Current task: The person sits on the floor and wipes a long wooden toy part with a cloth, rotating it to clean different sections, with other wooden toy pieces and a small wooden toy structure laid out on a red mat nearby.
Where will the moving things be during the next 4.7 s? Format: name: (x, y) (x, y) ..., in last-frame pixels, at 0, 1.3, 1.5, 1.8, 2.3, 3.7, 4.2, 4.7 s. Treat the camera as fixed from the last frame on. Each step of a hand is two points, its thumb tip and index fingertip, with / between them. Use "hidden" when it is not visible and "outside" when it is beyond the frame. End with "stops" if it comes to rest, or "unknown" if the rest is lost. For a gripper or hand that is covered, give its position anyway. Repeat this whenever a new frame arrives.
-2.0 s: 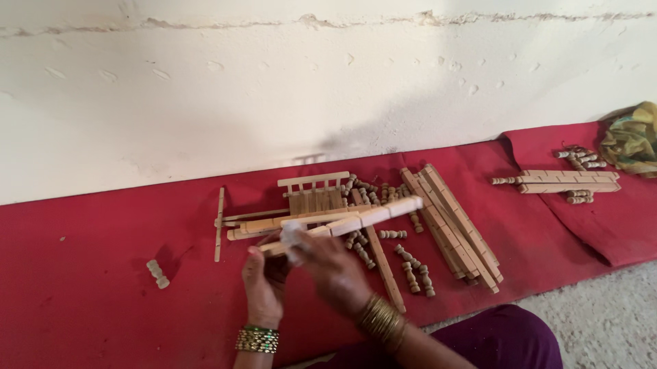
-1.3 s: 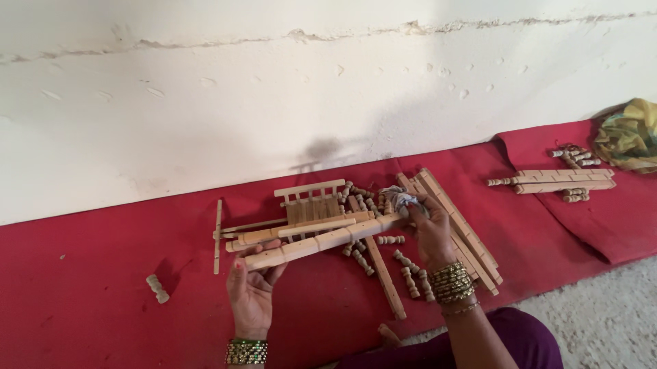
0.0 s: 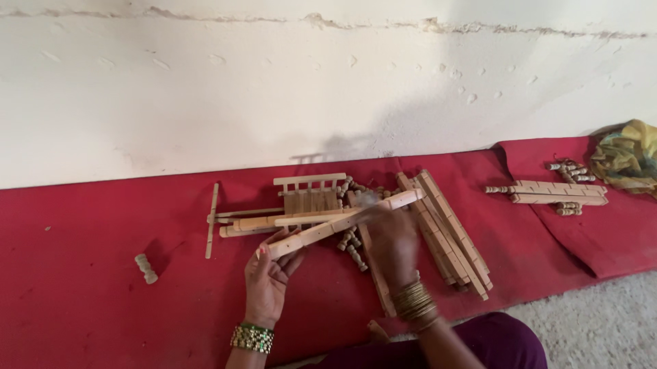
long notched wooden stick: (342, 222) (315, 227) (313, 222) (350, 234) (320, 227) (335, 228) (339, 224) (348, 240)
small grey-white cloth: (369, 203) (350, 207) (382, 191) (286, 248) (409, 193) (385, 201) (338, 218) (295, 247)
left hand: (263, 246)/(285, 234) (223, 244)/(246, 236) (222, 244)/(247, 233) (259, 249)/(280, 239) (228, 245)/(253, 233) (266, 245)/(285, 235) (251, 247)/(271, 230) (270, 248)/(287, 236)
right hand: (374, 222)/(358, 223) (349, 214)/(344, 219) (388, 203)/(381, 199) (308, 260)/(295, 258) (411, 203)/(407, 197) (394, 206)/(387, 200) (352, 221)/(342, 215) (315, 255)/(310, 244)

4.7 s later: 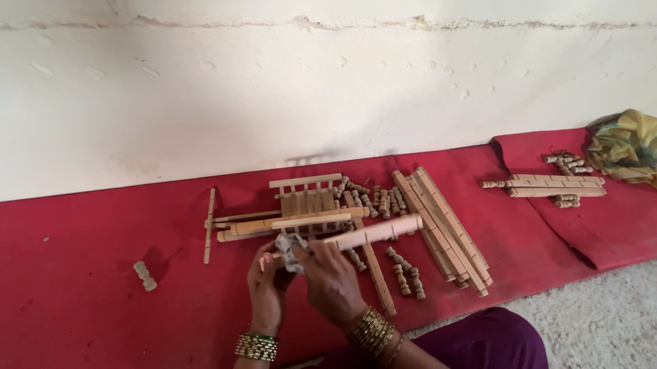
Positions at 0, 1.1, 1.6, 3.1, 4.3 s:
long notched wooden stick: (344, 241) (321, 234) (319, 230) (313, 228) (308, 226)
small grey-white cloth: (291, 250) (397, 203) (405, 198) (387, 194) (393, 188)
left hand: (266, 252)/(282, 239) (239, 249)/(260, 236) (234, 244)/(262, 240) (220, 249)/(244, 240) (214, 247)/(241, 237)
right hand: (311, 257)/(305, 246) (402, 203)/(398, 196) (409, 202)/(404, 192) (396, 194)/(389, 194) (400, 189)/(392, 190)

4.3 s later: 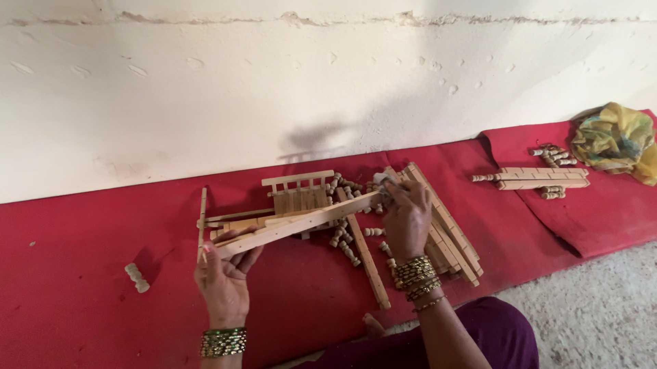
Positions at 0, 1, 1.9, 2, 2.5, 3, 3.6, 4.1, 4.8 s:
long notched wooden stick: (301, 223) (313, 218) (298, 225) (308, 224) (416, 199) (421, 211) (422, 203) (433, 215) (433, 215)
long notched wooden stick: (285, 217) (285, 217) (285, 217) (285, 217) (285, 217) (285, 217) (285, 217) (285, 217) (287, 193)
small grey-white cloth: (384, 183) (402, 182) (361, 195) (361, 195) hidden hidden (424, 204) (267, 200) (248, 208)
left hand: (207, 246)/(234, 236) (222, 241)/(249, 236) (216, 242)/(239, 232) (215, 241)/(238, 233) (210, 248)/(224, 242) (184, 259)/(200, 248) (185, 260)/(198, 250) (189, 261)/(193, 253) (209, 241)/(216, 229)
right hand: (392, 184)/(384, 185) (404, 196)/(398, 186) (359, 204)/(349, 200) (358, 217)/(348, 212) (423, 212)/(431, 215) (424, 227)/(437, 220) (420, 201)/(421, 201) (258, 202)/(258, 197) (254, 206)/(224, 202)

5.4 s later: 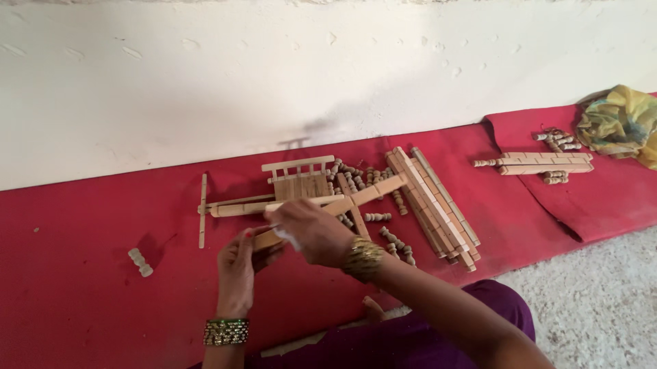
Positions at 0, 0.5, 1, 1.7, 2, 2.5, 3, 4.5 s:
small grey-white cloth: (286, 235) (339, 214) (309, 232) (296, 252) (353, 204) (264, 254) (374, 197) (355, 204)
left hand: (249, 230)/(266, 225) (251, 243)/(260, 230) (259, 248)/(267, 237) (264, 245)/(268, 232) (259, 244)/(270, 233) (251, 243)/(266, 241) stops
right hand: (292, 233)/(280, 225) (333, 213)/(338, 204) (302, 226)/(304, 221) (306, 241)/(301, 236) (343, 201)/(348, 197) (272, 265)/(261, 247) (373, 204)/(365, 194) (361, 196)/(358, 189)

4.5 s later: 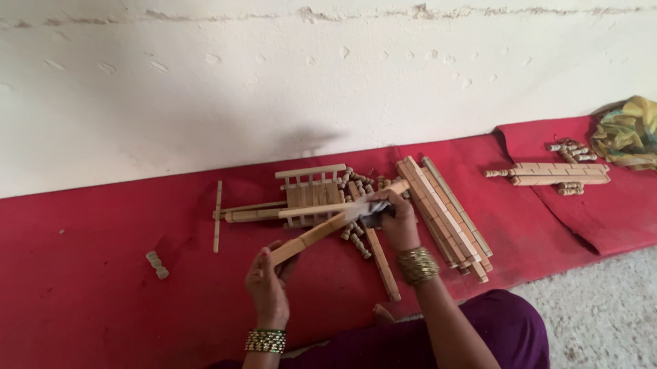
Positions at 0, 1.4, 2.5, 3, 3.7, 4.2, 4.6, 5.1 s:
long notched wooden stick: (334, 223) (332, 228) (341, 227) (338, 229) (336, 229) (331, 230) (349, 230) (337, 234)
small grey-white cloth: (366, 212) (355, 215) (317, 233) (407, 189) (407, 190) (409, 190) (283, 258) (396, 200)
right hand: (372, 205)/(369, 197) (346, 211)/(352, 202) (327, 232)/(325, 220) (405, 181)/(401, 172) (412, 185)/(411, 177) (413, 188)/(414, 176) (304, 249)/(298, 245) (396, 197)/(400, 192)

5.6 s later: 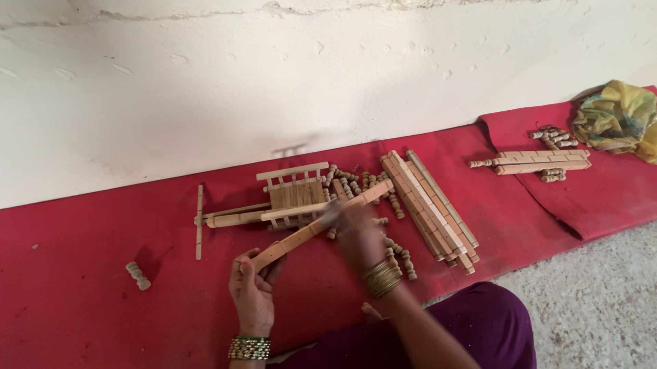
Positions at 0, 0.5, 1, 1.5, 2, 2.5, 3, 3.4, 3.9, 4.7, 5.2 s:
long notched wooden stick: (318, 227) (332, 227) (326, 229) (317, 231) (316, 228) (334, 237) (311, 222) (324, 226) (314, 221) (323, 226) (306, 233)
small grey-white cloth: (332, 214) (270, 263) (401, 182) (381, 195) (325, 218) (287, 247) (346, 204) (288, 240) (294, 232) (269, 244) (358, 194)
left hand: (246, 259)/(259, 252) (258, 261)/(266, 253) (247, 256)/(261, 250) (246, 252)/(265, 246) (234, 256)/(257, 251) (242, 253)/(269, 247) (225, 252)/(253, 243) (241, 259)/(262, 251) (239, 258)/(262, 244) (245, 258)/(265, 248) (246, 258)/(261, 242)
right hand: (339, 218)/(336, 209) (286, 257)/(281, 254) (395, 182)/(399, 173) (382, 186)/(378, 180) (330, 216)/(325, 221) (300, 241)/(291, 237) (342, 200)/(339, 208) (299, 237)/(289, 239) (313, 231)/(298, 234) (285, 254)/(270, 248) (355, 196)/(349, 196)

